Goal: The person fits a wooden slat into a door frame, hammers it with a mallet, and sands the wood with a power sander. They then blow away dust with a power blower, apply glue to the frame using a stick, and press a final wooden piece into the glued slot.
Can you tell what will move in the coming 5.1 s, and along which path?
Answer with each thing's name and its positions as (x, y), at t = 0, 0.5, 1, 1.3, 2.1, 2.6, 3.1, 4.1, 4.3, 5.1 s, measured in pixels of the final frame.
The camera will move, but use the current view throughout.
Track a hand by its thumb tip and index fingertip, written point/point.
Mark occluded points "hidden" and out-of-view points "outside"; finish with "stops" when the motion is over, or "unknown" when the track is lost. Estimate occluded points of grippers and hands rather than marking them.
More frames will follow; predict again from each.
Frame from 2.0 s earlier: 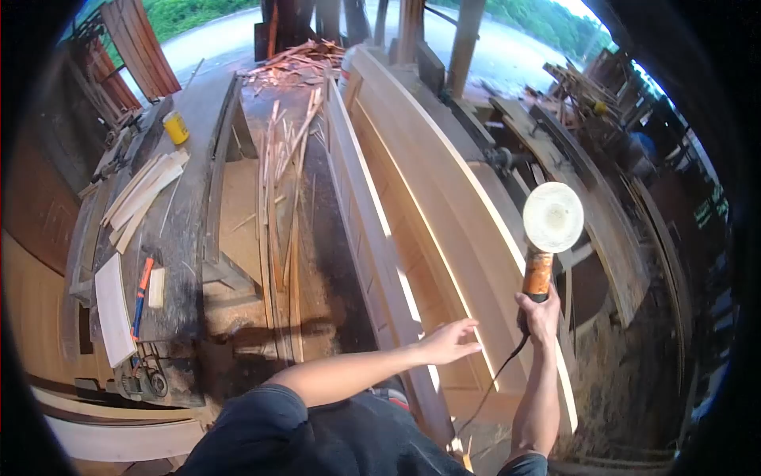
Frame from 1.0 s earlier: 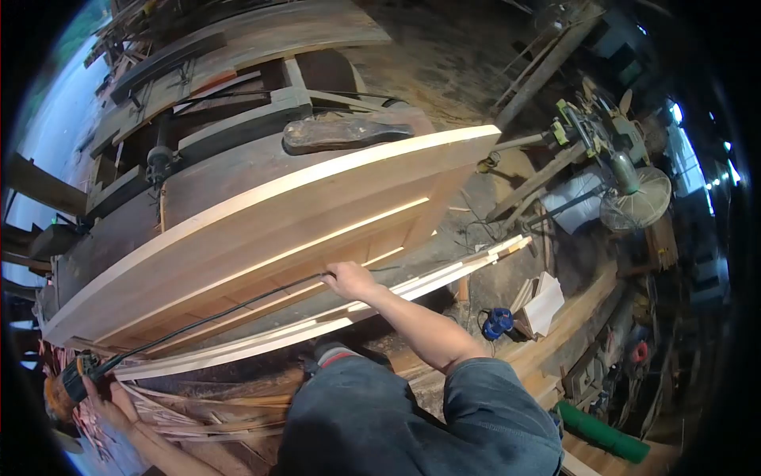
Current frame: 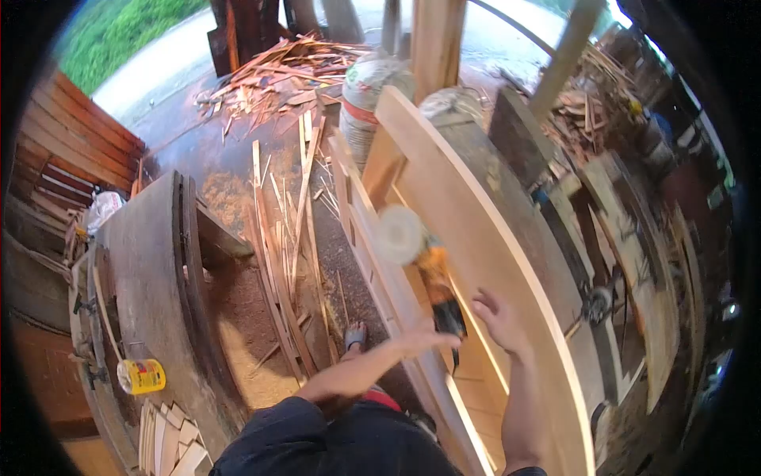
orange power sander: (428, 264) (421, 207) (401, 179) (394, 172) (388, 176) (396, 190) (409, 215) (455, 303) (466, 326) (500, 413)
wooden panel door with open slot: (395, 303) (395, 303) (395, 303) (395, 303) (365, 245) (360, 249) (369, 263) (392, 313) (399, 328) (422, 378)
left hand: (459, 344)/(461, 328) (447, 280)/(445, 267) (438, 235)/(430, 237) (421, 244)/(414, 234) (410, 286)/(417, 268) (393, 268)/(378, 252) (386, 282)/(387, 268) (384, 272)/(388, 268) (389, 279)/(395, 276) (437, 374)/(428, 359)
right hand: (476, 309)/(484, 293) (418, 226)/(422, 223) (393, 190)/(397, 187) (395, 189)/(398, 184) (388, 192)/(391, 186) (395, 209)/(399, 201) (409, 235)/(414, 228) (454, 329)/(457, 317) (464, 352)/(467, 338) (496, 436)/(500, 422)

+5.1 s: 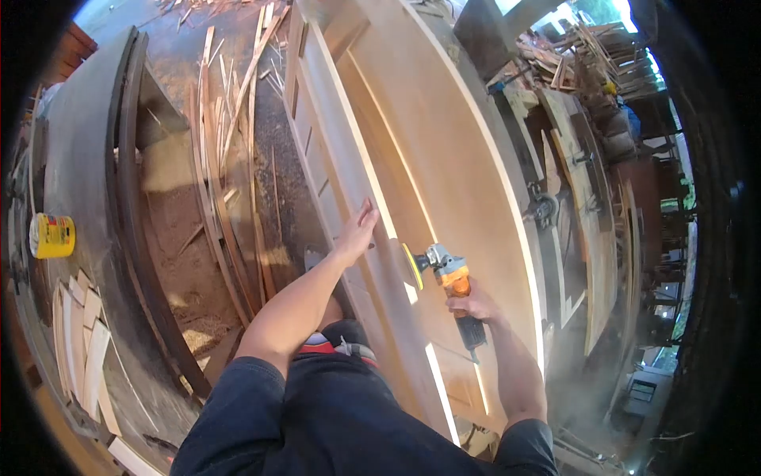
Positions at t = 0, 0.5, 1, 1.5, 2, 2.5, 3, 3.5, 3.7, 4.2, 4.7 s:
orange power sander: (451, 274) (466, 340) (477, 397) (479, 435) (480, 457) (489, 459) (484, 463) (481, 464) (480, 464) (479, 460) (501, 448)
wooden panel door with open slot: (357, 220) (373, 272) (399, 341) (413, 387) (423, 412) (430, 431) (431, 430) (431, 432) (431, 430) (427, 425) (432, 433)
left hand: (375, 211)/(365, 201) (403, 264)/(383, 245) (426, 341)/(409, 320) (438, 398)/(423, 378) unknown
right hand: (448, 303)/(450, 288) (462, 365)/(466, 348) (473, 414)/(477, 403) (475, 451)/(479, 439) (476, 469)/(481, 457) (481, 470)/(485, 459) (477, 473)/(480, 463) (475, 475)/(478, 466) (474, 475)/(478, 466) (473, 470)/(476, 460) (492, 460)/(501, 447)

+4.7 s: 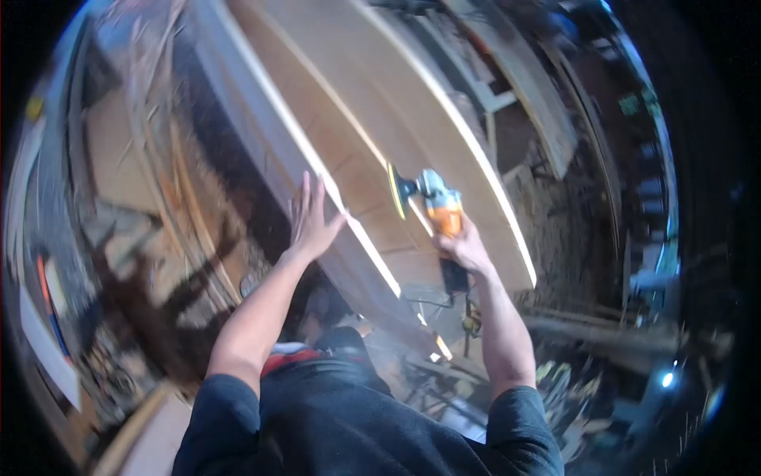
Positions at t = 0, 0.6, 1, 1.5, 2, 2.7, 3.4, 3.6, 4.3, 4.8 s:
orange power sander: (442, 209) (513, 432) outside outside (456, 439) (320, 21) outside outside outside outside
wooden panel door with open slot: (303, 196) (350, 206) (380, 230) (381, 216) (253, 85) stops
left hand: (344, 217)/(326, 180) (360, 222)/(364, 204) (383, 213)/(386, 195) (401, 197)/(406, 180) (345, 208)/(348, 203) (192, 44)/(194, 50) outside/(169, 1) outside/(157, 3) outside outside
right hand: (440, 242)/(445, 217) (497, 449)/(513, 447) outside outside (447, 436)/(444, 425) (301, 27)/(311, 32) outside outside outside outside

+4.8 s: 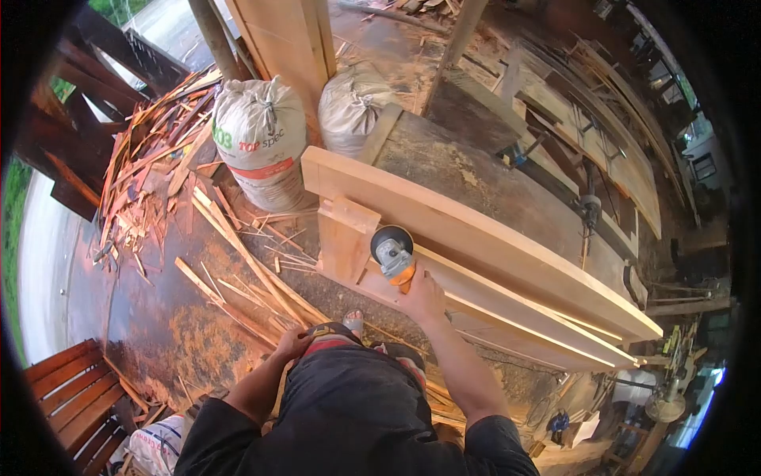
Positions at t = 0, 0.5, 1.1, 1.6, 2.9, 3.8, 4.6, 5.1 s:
orange power sander: (398, 265) (400, 266) (437, 287) (475, 308) (548, 351) (571, 359) (612, 372) (623, 382)
wooden panel door with open slot: (458, 303) (458, 303) (458, 303) (508, 325) (541, 347) (563, 352) (585, 357) (592, 357)
left hand: (313, 336)/(308, 337) (319, 329)/(315, 329) (336, 302)/(332, 298) (407, 272)/(413, 251) (477, 288)/(477, 277) (520, 310)/(522, 303) (567, 330)/(566, 325) (591, 345)/(590, 340)
right hand: (400, 290)/(418, 264) (400, 291)/(420, 266) (432, 310)/(456, 291) (465, 328)/(488, 318) (537, 362)/(545, 360) (561, 367)/(569, 367) (606, 376)/(608, 379) (619, 384)/(619, 386)

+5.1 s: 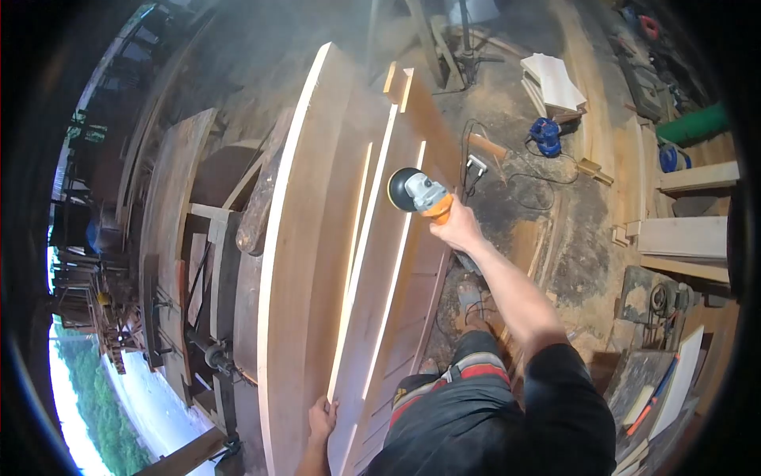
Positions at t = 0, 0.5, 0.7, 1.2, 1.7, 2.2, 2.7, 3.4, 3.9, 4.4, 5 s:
orange power sander: (430, 200) (422, 142) (419, 115) (417, 127) (392, 246) (364, 389) (523, 332) (629, 170) (680, 178) (634, 125) (597, 127)
wooden panel door with open slot: (392, 280) (399, 250) (397, 242) (396, 242) (394, 295) (401, 215) stops
left hand: (337, 402)/(331, 401) (342, 382)/(331, 391) (339, 383)/(333, 387) (340, 385)/(334, 389) (339, 401)/(331, 395) (359, 443)/(341, 434) (453, 402)/(474, 387) (618, 222)/(607, 192) (545, 71)/(543, 70) (569, 84)/(567, 79) (546, 119)/(542, 121)
right hand: (432, 228)/(443, 205) (422, 163)/(435, 146) (418, 137)/(431, 127) (417, 149)/(424, 134) (396, 272)/(406, 245) (360, 400)/(367, 378) (501, 320)/(499, 319) (616, 166)/(613, 172) (676, 164)/(672, 169) (632, 123)/(630, 125) (594, 125)/(596, 127)

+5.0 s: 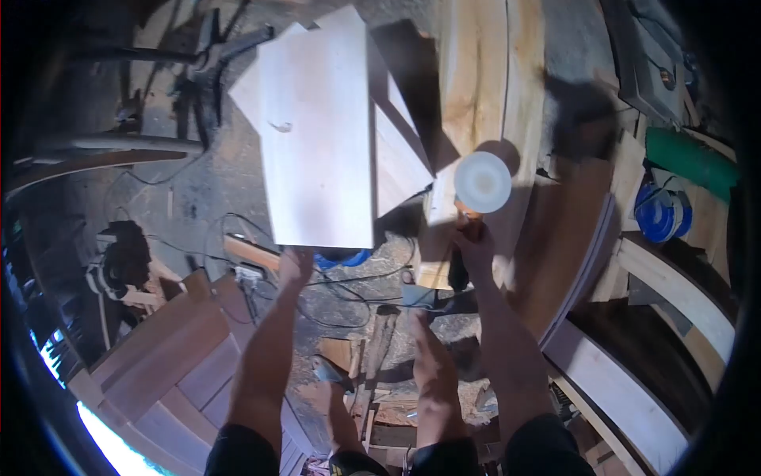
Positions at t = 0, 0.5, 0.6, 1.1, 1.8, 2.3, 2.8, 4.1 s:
orange power sander: (474, 214) (483, 217) (485, 218) (467, 233) stops
blue power blower: (340, 257) (355, 272) (355, 281) (312, 458) outside outside outside outside
black blower nozzle: hidden hidden hidden (345, 439) outside outside hidden (375, 223)
left hand: (306, 245)/(304, 244) (339, 264)/(331, 242) (353, 296)/(345, 276) outside/(326, 468) outside outside outside outside
right hand: (454, 233)/(466, 223) (448, 239)/(465, 223) (453, 248)/(468, 235) (418, 339)/(421, 343) outside outside outside outside

